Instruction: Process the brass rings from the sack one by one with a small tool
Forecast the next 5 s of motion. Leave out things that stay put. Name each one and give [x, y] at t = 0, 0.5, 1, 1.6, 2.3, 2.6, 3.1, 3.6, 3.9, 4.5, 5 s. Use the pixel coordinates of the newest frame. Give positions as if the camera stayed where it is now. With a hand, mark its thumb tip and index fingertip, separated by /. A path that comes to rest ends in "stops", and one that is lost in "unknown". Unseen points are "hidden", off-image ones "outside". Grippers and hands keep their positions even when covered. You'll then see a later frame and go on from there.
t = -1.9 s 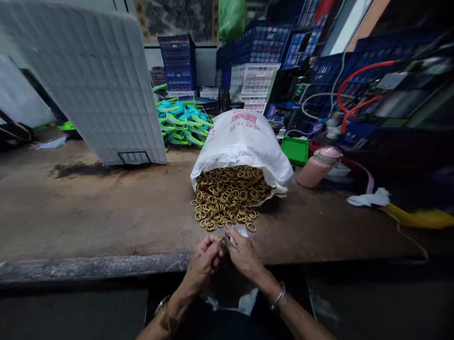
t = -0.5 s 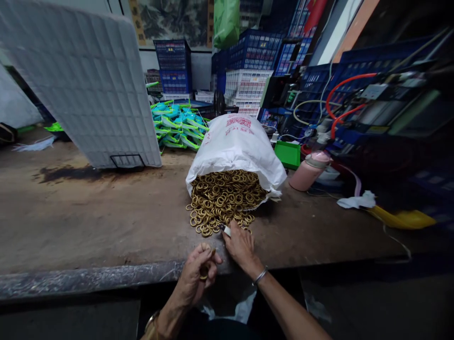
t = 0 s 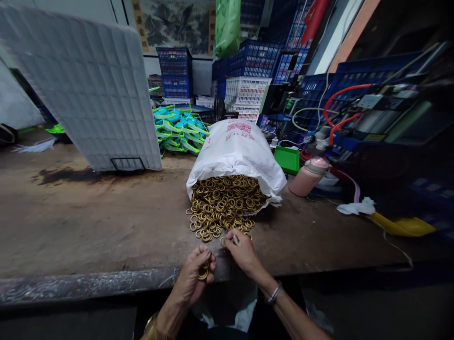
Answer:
small white-handled blade tool: [235, 238] [232, 240] [230, 248] [223, 255] [247, 238] [250, 235] [237, 242] [231, 246] [231, 244] [224, 257] [232, 231]
brass ring: [224, 241] [220, 253] [219, 254] [218, 255] [222, 255] hidden hidden hidden hidden hidden hidden
brass ring: [248, 236] [248, 236] [248, 236] [248, 236] [246, 236] [246, 236] [227, 250] [220, 251] [220, 254] [219, 255] [216, 258]
handful of brass rings: [203, 273] hidden hidden hidden [210, 280] [209, 273] hidden hidden hidden hidden [207, 277]
left hand: [210, 251]/[208, 255] [219, 253]/[223, 256] [219, 251]/[218, 265] [220, 249]/[216, 257] [219, 254]/[220, 263] [214, 250]/[217, 253] [217, 250]/[215, 245] [220, 253]/[220, 257] [219, 252]/[218, 262] [220, 256]/[217, 266] [213, 252]/[218, 263]
right hand: [227, 241]/[228, 243] [221, 245]/[222, 251] [220, 247]/[224, 256] [229, 262]/[221, 258] [250, 242]/[245, 236] [250, 237]/[251, 235] [227, 246]/[229, 248] [220, 245]/[224, 255] [221, 244]/[223, 255] [231, 263]/[221, 259] [231, 233]/[231, 231]

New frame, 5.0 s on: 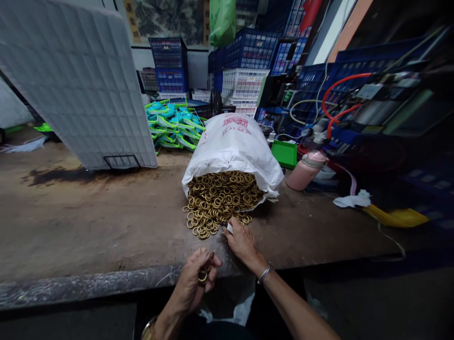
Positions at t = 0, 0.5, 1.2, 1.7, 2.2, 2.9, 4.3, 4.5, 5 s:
small white-handled blade tool: [229, 228] [233, 231] [227, 237] [228, 240] [218, 252] [224, 227] [226, 238] [225, 237] [229, 237]
brass ring: hidden [227, 230] [215, 247] [216, 247] [212, 250] [210, 257] hidden hidden hidden
handful of brass rings: [203, 275] [202, 269] hidden hidden hidden [203, 276] [197, 251] [201, 252] hidden
left hand: [209, 250]/[214, 261] [208, 246]/[208, 252] [214, 245]/[213, 252] [213, 248]/[211, 255] [213, 247]/[210, 254] [211, 250]/[213, 254] [211, 240]/[212, 249] [215, 242]/[217, 248] [216, 242]/[214, 250]
right hand: [228, 229]/[228, 227] [228, 230]/[229, 236] [217, 239]/[219, 248] [220, 239]/[220, 248] [225, 258]/[215, 252] [227, 228]/[227, 227] [214, 237]/[214, 240] [213, 235]/[218, 244] [221, 234]/[219, 242]

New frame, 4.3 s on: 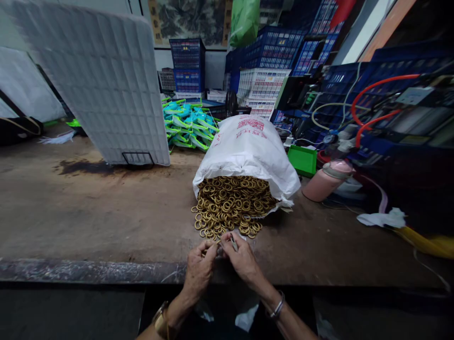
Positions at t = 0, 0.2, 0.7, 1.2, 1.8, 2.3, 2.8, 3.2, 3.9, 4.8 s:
small white-handled blade tool: [233, 244] [232, 243] [237, 243] [226, 252] [254, 230] [250, 218] [248, 234] [236, 263] [234, 257] [224, 259]
brass ring: hidden hidden hidden hidden hidden [243, 229] [242, 232] [222, 263] [220, 264] [218, 257]
handful of brass rings: [204, 253] [207, 255] hidden hidden [229, 307] hidden hidden hidden hidden hidden
left hand: [219, 244]/[219, 253] [223, 247]/[224, 253] [224, 247]/[220, 255] [224, 248]/[221, 251] [234, 303]/[231, 308] unknown
right hand: [221, 241]/[221, 244] [221, 239]/[224, 249] [228, 239]/[225, 247] [235, 258]/[224, 251] [254, 232]/[250, 228] [248, 219]/[250, 219] [243, 231]/[239, 229] [225, 262]/[224, 268] [222, 257]/[221, 267] [229, 264]/[219, 260]

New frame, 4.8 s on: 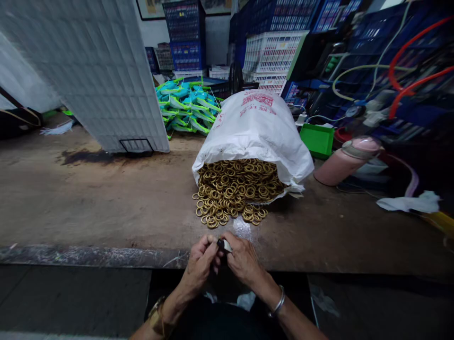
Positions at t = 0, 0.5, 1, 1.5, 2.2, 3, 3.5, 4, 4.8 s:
small white-handled blade tool: [226, 246] [224, 236] [215, 223] [225, 223] [228, 234] [226, 236] [224, 234] [219, 211] [216, 212]
brass ring: [219, 245] [231, 258] [201, 246] hidden hidden hidden hidden hidden hidden
brass ring: hidden hidden hidden [214, 224] [215, 237] [215, 236] [213, 241] [201, 240] hidden
left hand: [219, 241]/[218, 248] [227, 260]/[228, 270] [199, 243]/[204, 240] [208, 236]/[208, 227] [215, 241]/[214, 250] [212, 236]/[209, 243] [213, 242]/[210, 250] [201, 232]/[204, 235] [205, 237]/[206, 231]
right hand: [231, 251]/[221, 247] [231, 243]/[224, 237] [219, 226]/[213, 221] [219, 224]/[219, 228] [216, 233]/[220, 241] [222, 237]/[219, 243] [231, 241]/[220, 238] [220, 212]/[219, 210] [222, 214]/[217, 211]

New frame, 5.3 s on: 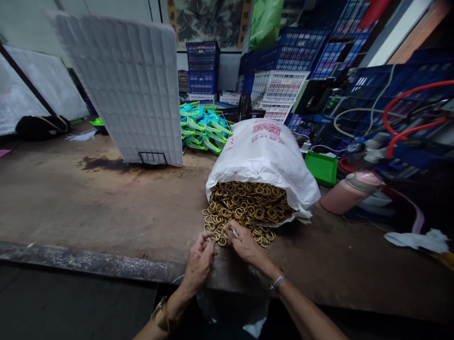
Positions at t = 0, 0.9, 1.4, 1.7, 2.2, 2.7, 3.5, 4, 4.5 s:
small white-handled blade tool: [234, 232] [236, 242] [237, 243] [232, 251] [228, 251] [220, 226] [233, 243] stops
brass ring: [227, 231] [223, 247] [223, 251] [224, 250] [222, 252] [210, 256] hidden hidden hidden
left hand: [215, 240]/[213, 235] [223, 248]/[222, 256] [221, 250]/[220, 258] [220, 249]/[219, 255] [222, 252]/[220, 262] [210, 248]/[214, 250] [220, 241]/[219, 246] [221, 247]/[220, 256] [219, 246]/[218, 255]
right hand: [227, 230]/[225, 235] [223, 242]/[229, 249] [225, 241]/[228, 251] [232, 253]/[228, 256] [235, 256]/[226, 253] [227, 231]/[219, 223] [222, 241]/[223, 248] [224, 241]/[226, 249] [226, 240]/[226, 250]

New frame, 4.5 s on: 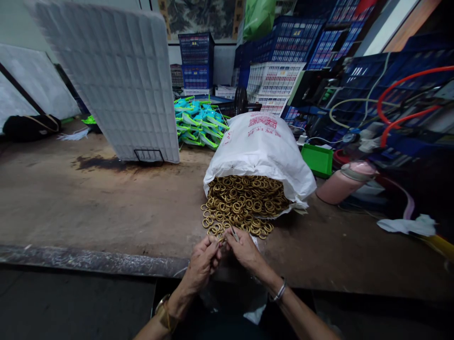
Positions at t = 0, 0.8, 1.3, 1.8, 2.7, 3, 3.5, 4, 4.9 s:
small white-handled blade tool: [235, 235] [224, 245] [219, 229] [217, 227] [235, 248] [241, 254] [247, 257] [247, 267] [269, 227]
brass ring: [221, 241] [218, 244] [206, 249] hidden hidden hidden hidden hidden hidden
brass ring: hidden hidden hidden [212, 234] [223, 255] [227, 262] [234, 266] [246, 269] [242, 270]
handful of brass rings: hidden hidden [199, 263] [196, 258] hidden hidden hidden hidden [236, 288]
left hand: [218, 239]/[218, 248] [219, 241]/[217, 253] [204, 242]/[206, 248] [200, 239]/[201, 244] [223, 252]/[222, 258] [228, 262]/[227, 273] [232, 264]/[229, 272] [247, 268]/[242, 276] [244, 266]/[246, 261]
right hand: [225, 234]/[225, 243] [229, 248]/[222, 245] [222, 233]/[217, 230] [222, 232]/[214, 228] [225, 244]/[227, 256] [229, 252]/[232, 262] [236, 255]/[238, 267] [250, 272]/[243, 273] [270, 229]/[270, 226]

